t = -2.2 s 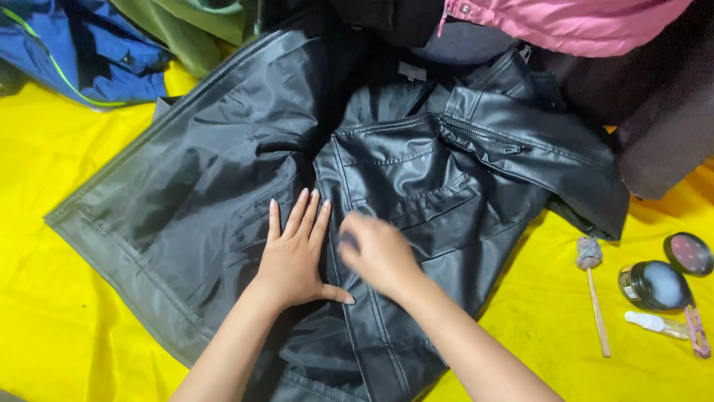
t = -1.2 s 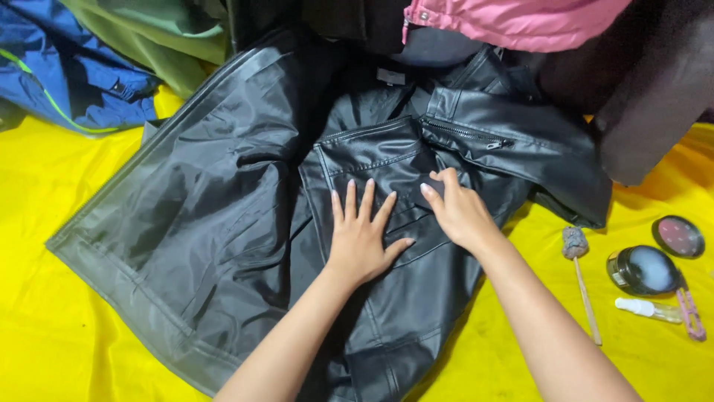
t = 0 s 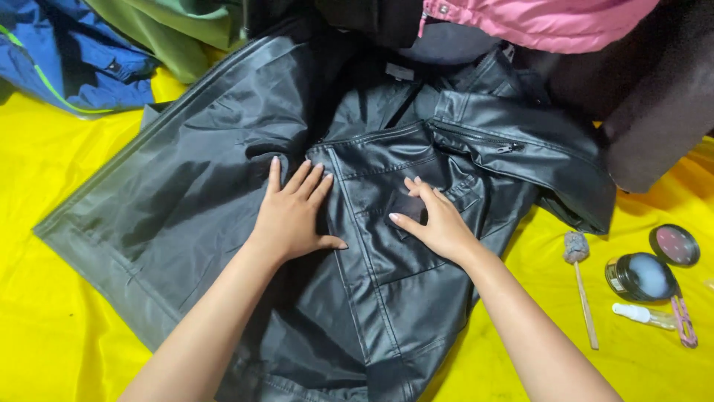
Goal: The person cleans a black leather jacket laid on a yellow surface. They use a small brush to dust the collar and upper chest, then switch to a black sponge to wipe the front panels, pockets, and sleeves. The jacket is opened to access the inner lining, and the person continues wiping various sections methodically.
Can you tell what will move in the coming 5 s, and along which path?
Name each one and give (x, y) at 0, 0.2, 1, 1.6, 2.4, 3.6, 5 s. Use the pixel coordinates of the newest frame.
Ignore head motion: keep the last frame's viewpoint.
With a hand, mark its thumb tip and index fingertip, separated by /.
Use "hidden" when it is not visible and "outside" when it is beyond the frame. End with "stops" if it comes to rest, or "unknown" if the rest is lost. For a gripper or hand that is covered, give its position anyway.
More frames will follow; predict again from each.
black sponge: (408, 209) (404, 201) (350, 262) (379, 310) (394, 283) (351, 309) (407, 270)
left hand: (345, 249)/(330, 178) (350, 253)/(318, 174) (316, 208)/(314, 170) (358, 305)/(343, 247) (336, 180)/(323, 151) (300, 210)/(317, 195) (391, 339)/(358, 260)
right hand: (393, 217)/(410, 201) (391, 211)/(405, 188) (370, 263)/(345, 253) (384, 324)/(370, 306) (391, 299)/(392, 276) (370, 308)/(345, 304) (404, 272)/(400, 259)

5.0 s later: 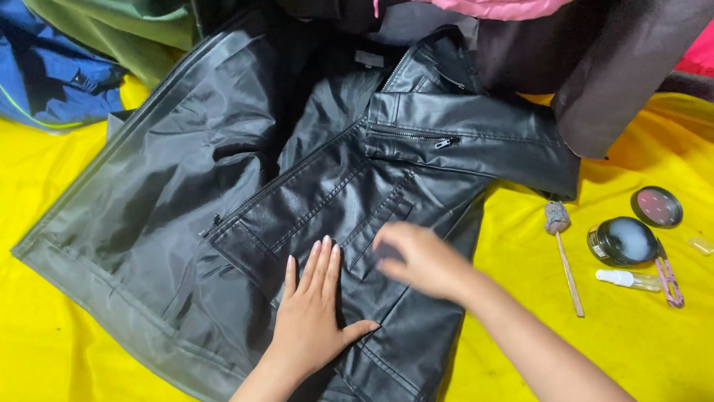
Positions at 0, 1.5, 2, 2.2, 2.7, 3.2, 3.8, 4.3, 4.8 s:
black sponge: (387, 255) (435, 204) (422, 193) (349, 244) (346, 236) (342, 234) (681, 226) (639, 237) (479, 184)
left hand: (378, 324)/(336, 249) (374, 281)/(331, 221) (376, 302)/(327, 227) (376, 299)/(324, 226) (376, 301)/(319, 227) (377, 302)/(318, 228) (377, 299)/(334, 230) stops
right hand: (384, 257)/(379, 244) (428, 224)/(427, 198) (409, 206)/(420, 190) (360, 250)/(358, 236) (351, 242)/(351, 225) (347, 236)/(344, 218) (646, 233)/(681, 215) (636, 244)/(652, 231) (466, 197)/(476, 189)

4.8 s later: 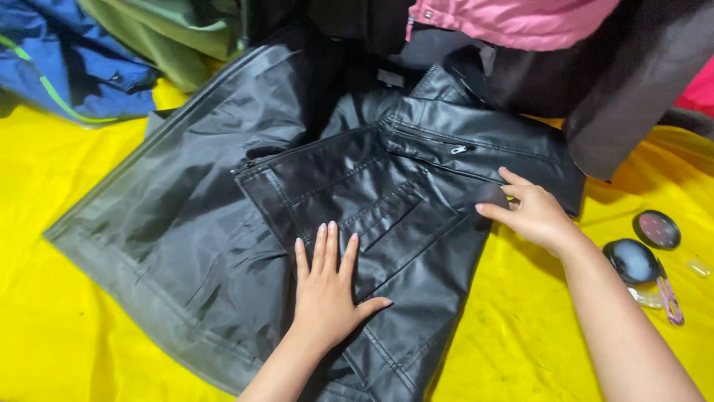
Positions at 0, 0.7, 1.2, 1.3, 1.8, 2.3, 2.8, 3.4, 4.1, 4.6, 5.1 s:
black sponge: (493, 199) (590, 107) (645, 98) (635, 112) (516, 143) (457, 150) (547, 122) (450, 210) (463, 209) (456, 210) (459, 185)
left hand: (391, 300)/(354, 235) (350, 324)/(373, 279) (326, 308)/(357, 276) (325, 310)/(356, 279) (293, 184)/(266, 173) (385, 231)/(366, 186) (399, 252)/(376, 212) (436, 260)/(399, 210) (437, 263)/(399, 208) (438, 262)/(399, 209) (420, 212)/(415, 183)
right hand: (481, 210)/(489, 204) (579, 110)/(586, 106) (636, 93)/(636, 87) (623, 109)/(625, 102) (510, 152)/(510, 143) (443, 150)/(446, 148) (537, 113)/(544, 126) (448, 224)/(446, 199) (452, 232)/(453, 205) (450, 233)/(443, 207) (451, 193)/(451, 171)

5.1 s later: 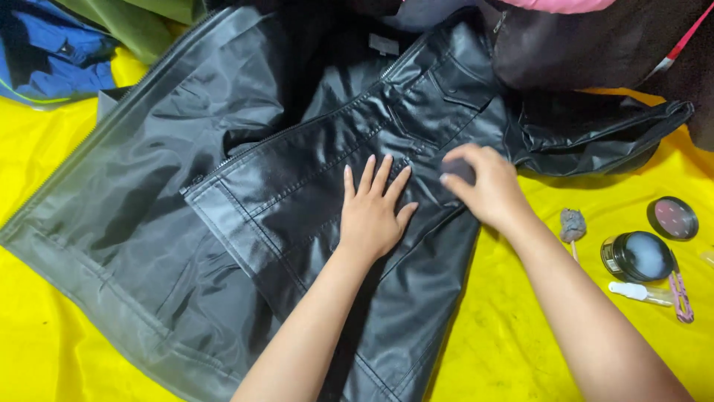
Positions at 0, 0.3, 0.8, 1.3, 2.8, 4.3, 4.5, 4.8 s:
black leather jacket: (301, 199) (301, 199) (301, 199) (309, 193) (304, 209) (229, 188) (291, 207) (301, 199)
black sponge: (457, 172) (433, 177) (421, 204) (340, 390) outside (541, 23) (523, 116) (522, 150)
left hand: (413, 204)/(408, 170) (402, 201)/(397, 166) (397, 203)/(394, 165) (275, 140)/(234, 131) (248, 270)/(221, 246) unknown
right hand: (449, 180)/(448, 156) (431, 184)/(423, 165) (422, 216)/(418, 191) (339, 389)/(353, 377) (449, 383)/(419, 341) outside (533, 106)/(516, 103) (520, 141)/(514, 146)

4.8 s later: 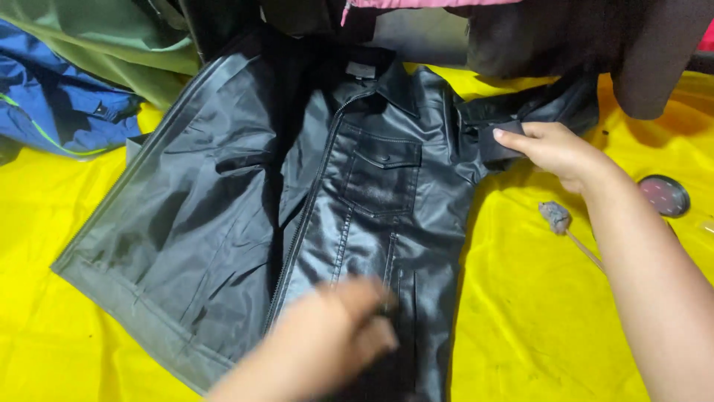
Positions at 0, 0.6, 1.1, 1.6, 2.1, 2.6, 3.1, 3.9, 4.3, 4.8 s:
black sponge: (501, 142) (523, 154) (355, 332) (441, 303) (482, 213) (473, 172) (685, 218) (650, 231) stops
left hand: (388, 334)/(391, 301) (250, 191)/(160, 163) (267, 248)/(234, 249) (119, 195)/(116, 193) (221, 197)/(232, 155) (417, 224)/(395, 191) (445, 221)/(433, 185) stops
right hand: (496, 133)/(494, 140) (518, 149)/(539, 176) (348, 341)/(350, 324) (442, 305)/(445, 294) (475, 216)/(480, 182) (463, 165)/(480, 161) (672, 221)/(683, 198) (638, 237)/(646, 228) stops

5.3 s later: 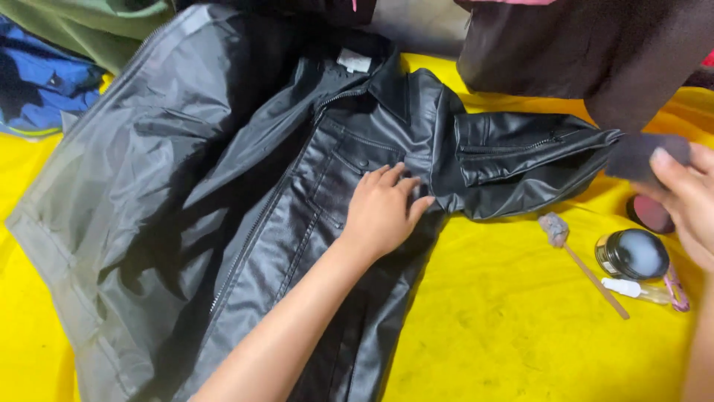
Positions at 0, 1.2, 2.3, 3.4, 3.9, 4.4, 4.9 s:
black sponge: (647, 159) (647, 236) (425, 197) (457, 199) (446, 232) (438, 224) (436, 243)
left hand: (433, 201)/(418, 182) (498, 220)/(493, 188) (377, 195)/(374, 164) (425, 279)/(404, 223) (429, 316)/(424, 266) (430, 318)/(425, 270) (428, 318)/(425, 273)
right hand: (653, 161)/(654, 148) (649, 240)/(653, 230) (407, 213)/(412, 198) (437, 203)/(443, 187) (434, 238)/(433, 225) (428, 238)/(427, 225) (426, 249)/(427, 240)

